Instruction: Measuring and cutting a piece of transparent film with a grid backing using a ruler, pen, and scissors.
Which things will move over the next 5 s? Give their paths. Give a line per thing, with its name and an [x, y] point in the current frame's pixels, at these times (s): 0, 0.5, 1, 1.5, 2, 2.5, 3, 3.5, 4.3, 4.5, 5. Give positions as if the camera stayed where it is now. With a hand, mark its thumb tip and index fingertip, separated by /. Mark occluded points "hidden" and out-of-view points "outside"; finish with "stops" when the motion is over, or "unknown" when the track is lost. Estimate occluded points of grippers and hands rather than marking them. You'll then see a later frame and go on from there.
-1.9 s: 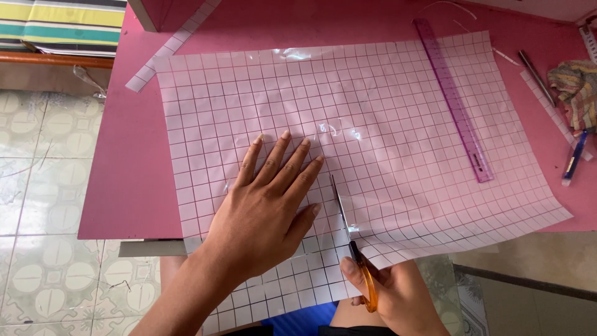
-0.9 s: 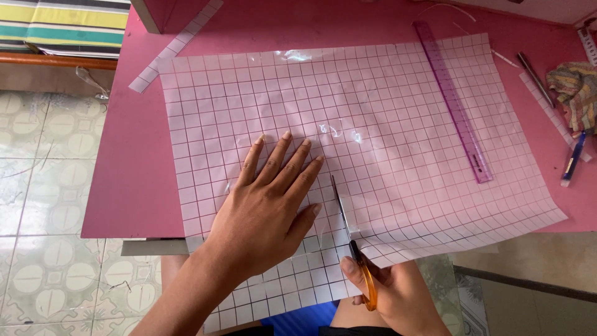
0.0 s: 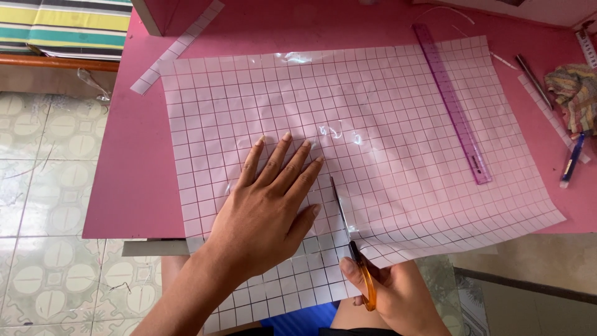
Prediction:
left hand: [318, 207]/[321, 160] [317, 206]/[320, 159] [318, 206]/[321, 159] [318, 207]/[320, 159] [318, 208]/[321, 160] [320, 208]/[321, 159] [319, 209]/[323, 160] [320, 208]/[322, 159] [315, 193]/[312, 152] stops
right hand: [342, 265]/[371, 294] [342, 265]/[370, 292] [342, 265]/[371, 291] [345, 262]/[364, 281] [340, 255]/[364, 278] [340, 251]/[357, 274] [341, 252]/[351, 269] [341, 251]/[351, 270] [339, 259]/[338, 236] [338, 258]/[336, 250] [339, 259]/[337, 257]

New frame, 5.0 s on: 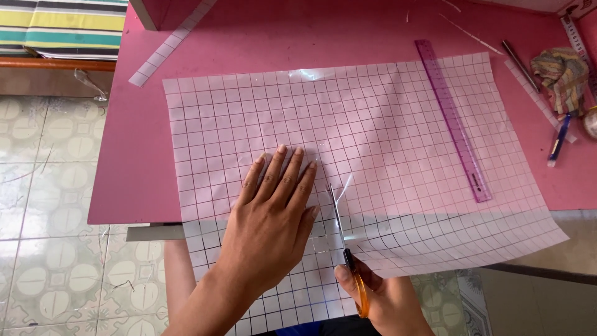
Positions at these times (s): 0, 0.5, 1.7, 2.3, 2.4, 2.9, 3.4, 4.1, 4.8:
left hand: [316, 208]/[314, 164] [316, 208]/[313, 164] [317, 196]/[312, 164] stops
right hand: [339, 270]/[337, 267] [338, 267]/[340, 276] [341, 270]/[346, 274] [341, 270]/[337, 254] [341, 270]/[337, 249] [341, 270]/[339, 245] [340, 270]/[334, 249] [340, 269]/[341, 274] [340, 270]/[340, 272]

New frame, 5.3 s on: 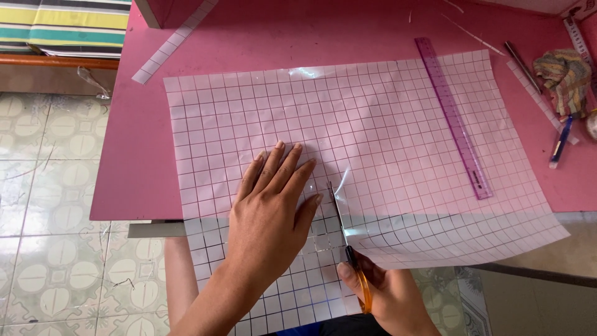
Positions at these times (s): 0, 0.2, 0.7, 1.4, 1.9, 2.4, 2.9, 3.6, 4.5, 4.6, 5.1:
orange-handled scissors: [349, 247] [348, 243] [347, 241] [346, 242] [347, 242] [347, 241] [347, 238] stops
right hand: [341, 266]/[346, 277] [341, 262]/[338, 250] [338, 259]/[351, 279] [338, 258]/[346, 268] [339, 258]/[345, 267] [339, 259]/[341, 258] [340, 257]/[334, 253] [340, 258]/[342, 260] [339, 257]/[336, 242] [340, 258]/[336, 245] [338, 254]/[330, 237]

